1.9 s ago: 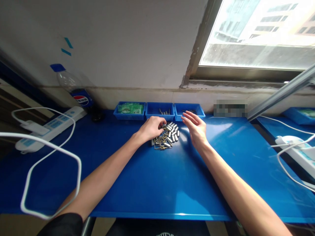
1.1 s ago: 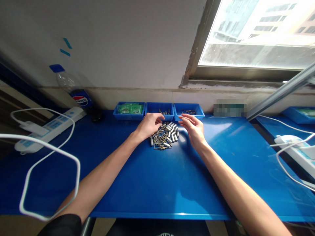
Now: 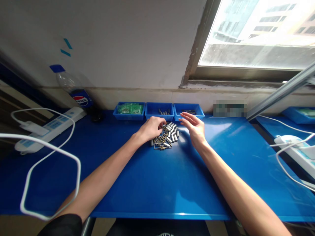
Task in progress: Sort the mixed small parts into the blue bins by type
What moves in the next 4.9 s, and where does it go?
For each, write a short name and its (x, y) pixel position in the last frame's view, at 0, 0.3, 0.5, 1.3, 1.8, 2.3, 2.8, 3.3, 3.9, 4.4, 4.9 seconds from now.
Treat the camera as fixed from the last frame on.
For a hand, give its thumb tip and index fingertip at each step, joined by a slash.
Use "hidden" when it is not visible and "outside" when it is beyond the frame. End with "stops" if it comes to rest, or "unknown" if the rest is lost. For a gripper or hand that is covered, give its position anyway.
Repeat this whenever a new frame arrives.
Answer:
thin metal pin: hidden hidden (164, 121) (170, 125) hidden hidden hidden hidden hidden hidden hidden
thin metal pin: hidden hidden hidden hidden hidden hidden hidden (166, 119) (177, 121) hidden hidden
left hand: (161, 129)/(167, 126) (162, 127)/(168, 124) (163, 123)/(169, 118) (169, 127)/(171, 117) (159, 129)/(165, 125) (160, 127)/(166, 124) (159, 127)/(168, 124) (167, 122)/(169, 117) (163, 127)/(165, 124) (159, 129)/(165, 128) (168, 123)/(169, 119)
right hand: (182, 118)/(183, 113) (182, 118)/(181, 115) (180, 119)/(179, 116) (172, 126)/(171, 124) (180, 119)/(182, 113) (179, 120)/(180, 115) (179, 120)/(179, 116) (176, 122)/(174, 120) (179, 120)/(178, 120) (184, 117)/(182, 116) (176, 121)/(175, 120)

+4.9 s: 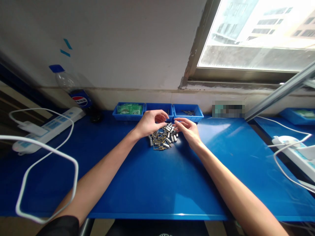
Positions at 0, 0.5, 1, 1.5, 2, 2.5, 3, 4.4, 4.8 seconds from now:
left hand: (167, 124)/(169, 120) (168, 126)/(170, 122) (158, 129)/(162, 127) (159, 127)/(164, 127) (159, 128)/(164, 126) (166, 123)/(168, 123) (168, 125)/(167, 125) (155, 127)/(159, 125) (158, 125)/(161, 124)
right hand: (176, 122)/(174, 120) (173, 126)/(171, 124) (180, 120)/(181, 114) (179, 120)/(179, 117) (179, 120)/(178, 117) (178, 121)/(176, 118) (174, 124)/(172, 123) (181, 120)/(179, 118) (180, 119)/(179, 118)

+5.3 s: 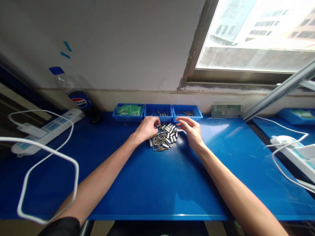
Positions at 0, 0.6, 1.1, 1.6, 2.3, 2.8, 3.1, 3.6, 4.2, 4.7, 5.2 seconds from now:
thin metal pin: hidden (163, 118) (169, 122) hidden hidden hidden hidden hidden hidden hidden hidden
thin metal pin: hidden hidden hidden hidden (161, 125) (169, 124) (172, 123) hidden hidden hidden hidden
thin metal pin: hidden hidden hidden hidden hidden hidden hidden hidden (164, 122) (167, 129) hidden
left hand: (156, 129)/(160, 127) (166, 121)/(165, 116) (164, 122)/(164, 119) (153, 128)/(158, 126) (160, 126)/(166, 124) (170, 125)/(166, 123) (165, 128)/(163, 127) (157, 130)/(163, 128) (165, 125)/(169, 116) (165, 130)/(169, 122) (149, 132)/(152, 127)
right hand: (179, 120)/(178, 119) (174, 124)/(173, 120) (174, 124)/(173, 122) (178, 121)/(179, 114) (176, 122)/(175, 119) (172, 126)/(170, 124) (174, 124)/(174, 121) (178, 121)/(178, 115) (173, 125)/(171, 120) (169, 131)/(167, 128) (179, 121)/(179, 116)

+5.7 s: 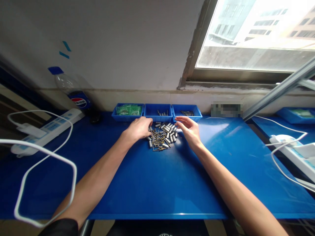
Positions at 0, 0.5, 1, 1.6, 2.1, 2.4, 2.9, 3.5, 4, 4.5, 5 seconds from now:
silver metal cylinder: hidden (158, 125) (167, 126) (163, 117) hidden hidden hidden hidden hidden hidden hidden
silver metal cylinder: hidden hidden hidden hidden hidden hidden hidden (165, 123) (168, 126) (159, 115) hidden
left hand: (148, 133)/(151, 127) (156, 127)/(160, 125) (169, 128)/(168, 125) (165, 119)/(164, 117) (154, 124)/(158, 122) (149, 130)/(154, 127) (150, 129)/(157, 124) (165, 125)/(166, 123) (170, 129)/(169, 125) (161, 116)/(161, 114) (147, 127)/(152, 125)
right hand: (176, 122)/(176, 119) (175, 122)/(174, 120) (171, 127)/(169, 125) (171, 126)/(170, 123) (171, 126)/(170, 123) (171, 126)/(170, 122) (172, 125)/(170, 123) (169, 128)/(168, 122) (171, 126)/(171, 125) (173, 122)/(171, 124) (174, 122)/(171, 124)

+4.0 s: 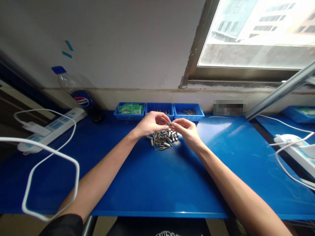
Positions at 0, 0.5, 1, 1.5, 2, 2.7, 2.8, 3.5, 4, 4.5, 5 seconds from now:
silver metal cylinder: (149, 137) (149, 137) (149, 137) (149, 137) (149, 137) (149, 137) (150, 136) (168, 126) (162, 113) hidden hidden
silver metal cylinder: (170, 125) (161, 113) hidden hidden hidden hidden hidden hidden hidden hidden hidden
thin metal pin: hidden hidden hidden (155, 124) (169, 125) hidden hidden hidden hidden hidden hidden
left hand: (172, 128)/(171, 124) (163, 115)/(163, 113) (149, 126)/(154, 124) (152, 124)/(158, 122) (168, 128)/(168, 123) (146, 140)/(152, 136) (147, 140)/(152, 136) (169, 126)/(169, 125) (164, 116)/(164, 113) (160, 141)/(159, 134) (153, 140)/(158, 136)
right hand: (173, 125)/(173, 124) (175, 121)/(172, 123) (176, 121)/(173, 123) (176, 121)/(173, 123) (171, 127)/(169, 126) (182, 118)/(183, 113) (181, 118)/(182, 114) (170, 127)/(169, 124) (173, 124)/(171, 123) stops

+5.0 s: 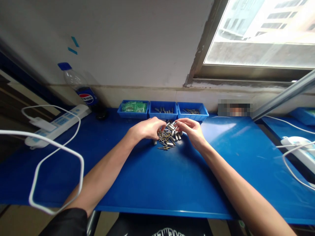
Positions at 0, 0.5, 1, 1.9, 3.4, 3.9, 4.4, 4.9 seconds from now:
silver metal cylinder: (155, 142) (155, 142) (155, 142) (155, 142) (155, 142) (154, 142) (162, 125) (172, 126)
silver metal cylinder: hidden hidden hidden (156, 126) (164, 109) hidden hidden hidden
thin metal pin: hidden (160, 132) (168, 125) hidden hidden hidden hidden hidden
left hand: (156, 139)/(161, 135) (158, 136)/(164, 133) (168, 125)/(170, 119) (153, 127)/(157, 127) (168, 113)/(166, 108) (157, 144)/(161, 131) (159, 129)/(165, 127) (174, 127)/(173, 124)
right hand: (178, 122)/(175, 122) (178, 122)/(176, 123) (172, 130)/(173, 126) (180, 121)/(179, 117) (179, 122)/(177, 121) (179, 122)/(177, 122) (179, 122)/(176, 122) (176, 125)/(173, 123)

